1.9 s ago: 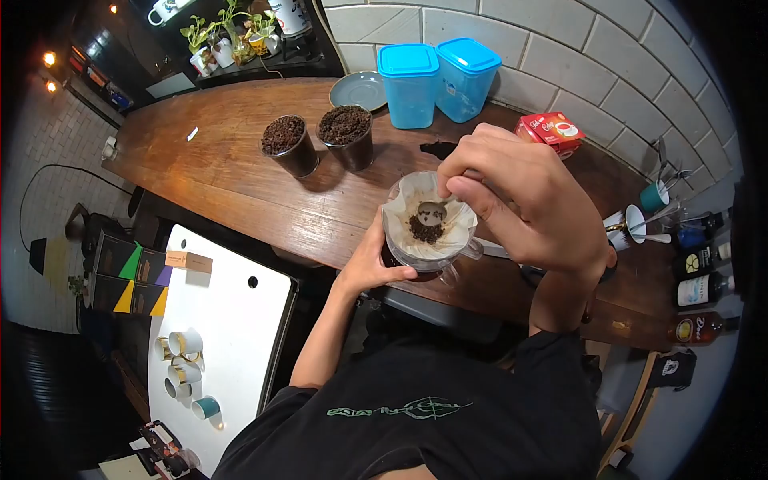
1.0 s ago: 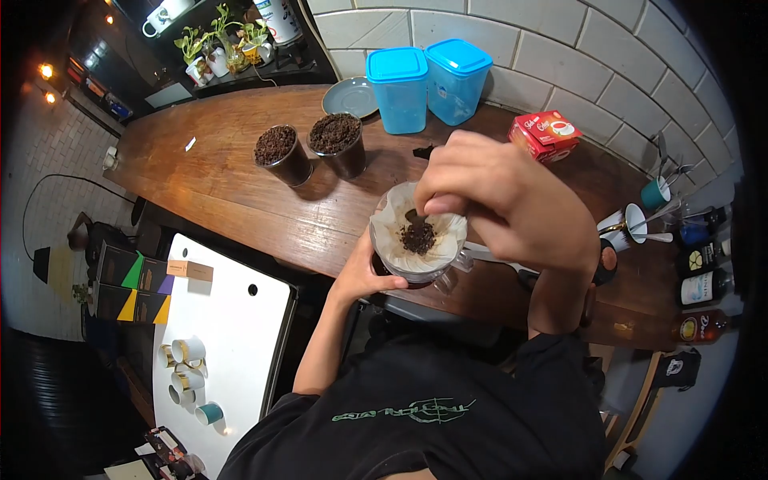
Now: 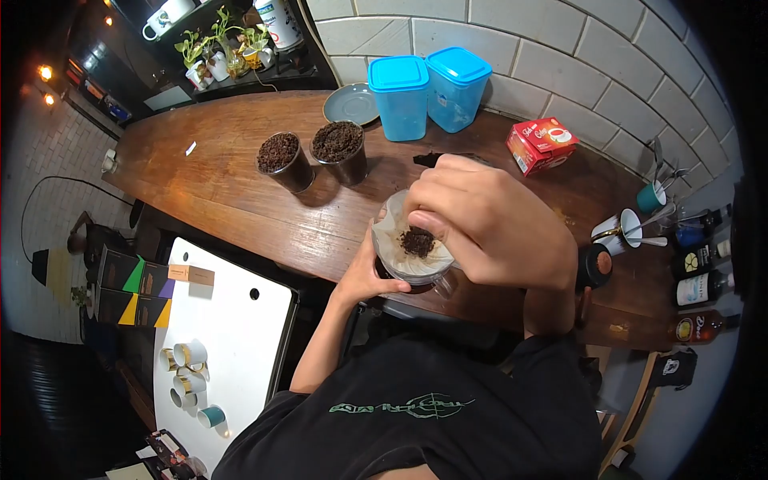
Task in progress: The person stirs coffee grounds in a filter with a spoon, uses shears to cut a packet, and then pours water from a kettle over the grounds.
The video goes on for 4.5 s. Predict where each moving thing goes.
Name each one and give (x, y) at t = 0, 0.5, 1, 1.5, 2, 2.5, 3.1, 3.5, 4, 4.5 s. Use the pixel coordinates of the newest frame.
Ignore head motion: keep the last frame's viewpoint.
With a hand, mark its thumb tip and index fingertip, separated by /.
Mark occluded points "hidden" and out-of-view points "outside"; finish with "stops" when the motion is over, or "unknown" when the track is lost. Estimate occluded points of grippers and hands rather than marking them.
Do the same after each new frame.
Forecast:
small metal spoon: (418, 233) (433, 211) (419, 236) (413, 226) (430, 230) (413, 237) (415, 233) (418, 239) (416, 241) (423, 219)
right hand: (429, 225)/(429, 218) (411, 221)/(434, 203) (395, 213)/(414, 199) (417, 214)/(417, 206) (431, 216)/(429, 210) (435, 230)/(431, 224) (432, 228)/(435, 220) (417, 247)/(422, 235) (435, 247)/(430, 233) (475, 238)/(453, 225)

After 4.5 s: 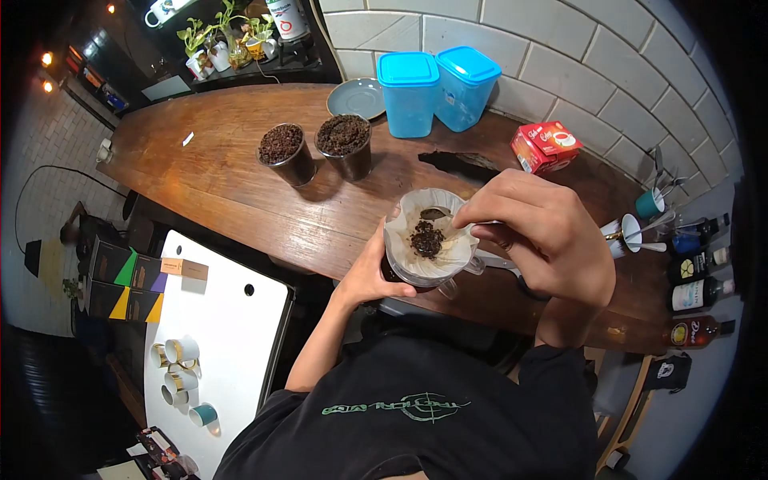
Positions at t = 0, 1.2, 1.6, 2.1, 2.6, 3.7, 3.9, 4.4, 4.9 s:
small metal spoon: (442, 215) (430, 233) (439, 225) (439, 236) (441, 226) (433, 238) (436, 241) (432, 239) (441, 227)
right hand: (493, 237)/(473, 223) (477, 247)/(452, 237) (468, 242)/(462, 228) (432, 248)/(440, 234) (428, 231)/(443, 216) (439, 222)/(440, 210) (449, 233)/(454, 220) (437, 220)/(438, 214) (444, 215)/(455, 210)

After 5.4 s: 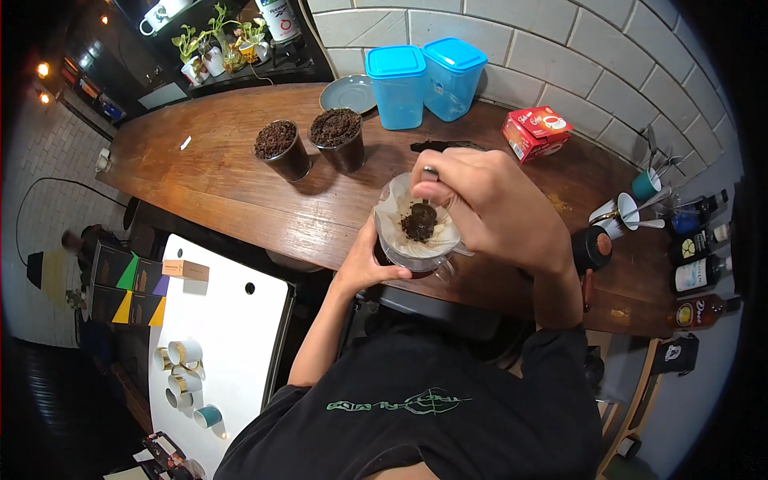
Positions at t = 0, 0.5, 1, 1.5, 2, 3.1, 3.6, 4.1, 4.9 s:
right hand: (429, 192)/(435, 186) (418, 193)/(430, 192) (425, 198)/(432, 193) (429, 206)/(431, 198) (430, 196)/(433, 188) (452, 202)/(438, 191) (444, 198)/(442, 193) (438, 199)/(439, 192) (435, 195)/(439, 191)

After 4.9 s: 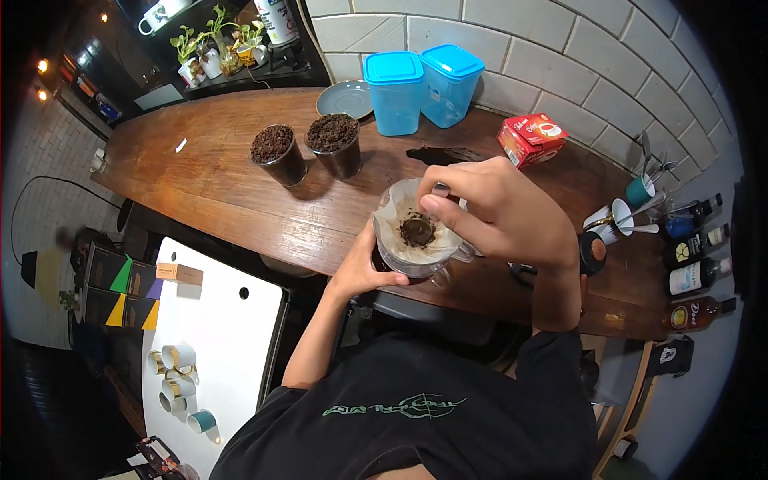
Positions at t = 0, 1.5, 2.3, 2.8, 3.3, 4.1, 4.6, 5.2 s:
small metal spoon: (422, 222) (420, 215) (424, 220) (418, 208) (422, 220) (424, 211) (431, 209) (424, 212)

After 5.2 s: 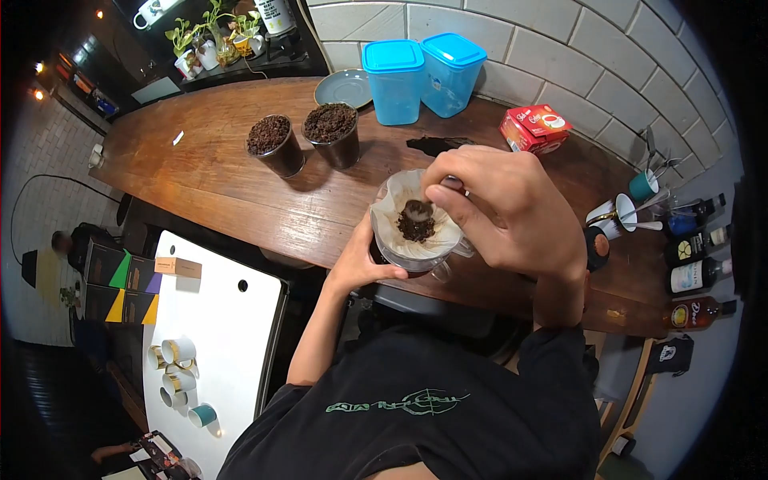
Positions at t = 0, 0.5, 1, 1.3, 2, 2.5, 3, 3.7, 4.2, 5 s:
small metal spoon: (425, 206) (422, 217) (418, 216) (424, 205) (422, 223) (428, 203) (431, 229) (431, 226) (451, 228) (436, 241)
right hand: (437, 199)/(441, 193) (434, 207)/(435, 198) (437, 217)/(433, 205) (446, 211)/(439, 200) (438, 217)/(437, 206) (471, 215)/(453, 197) (465, 237)/(457, 227) (454, 216)/(451, 214) (461, 221)/(462, 219) (447, 241)/(454, 240)

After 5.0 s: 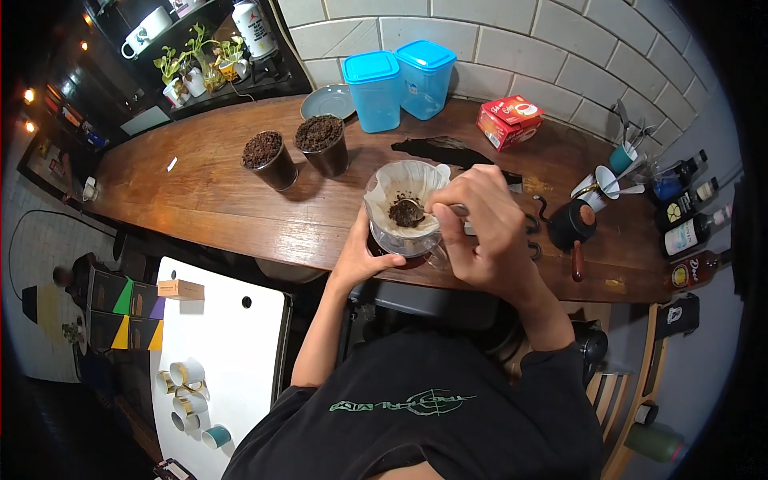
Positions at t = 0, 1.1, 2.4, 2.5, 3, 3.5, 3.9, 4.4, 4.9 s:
small metal spoon: (425, 212) (423, 208) (421, 217) (424, 219) (434, 226) (440, 201) (423, 193) (429, 186) (430, 188)
right hand: (435, 212)/(441, 210) (437, 206)/(441, 203) (434, 219)/(439, 213) (435, 224)/(440, 217) (449, 229)/(450, 221) (449, 189)/(450, 181) (427, 180)/(433, 177) (453, 170)/(449, 169) (440, 177)/(444, 171)

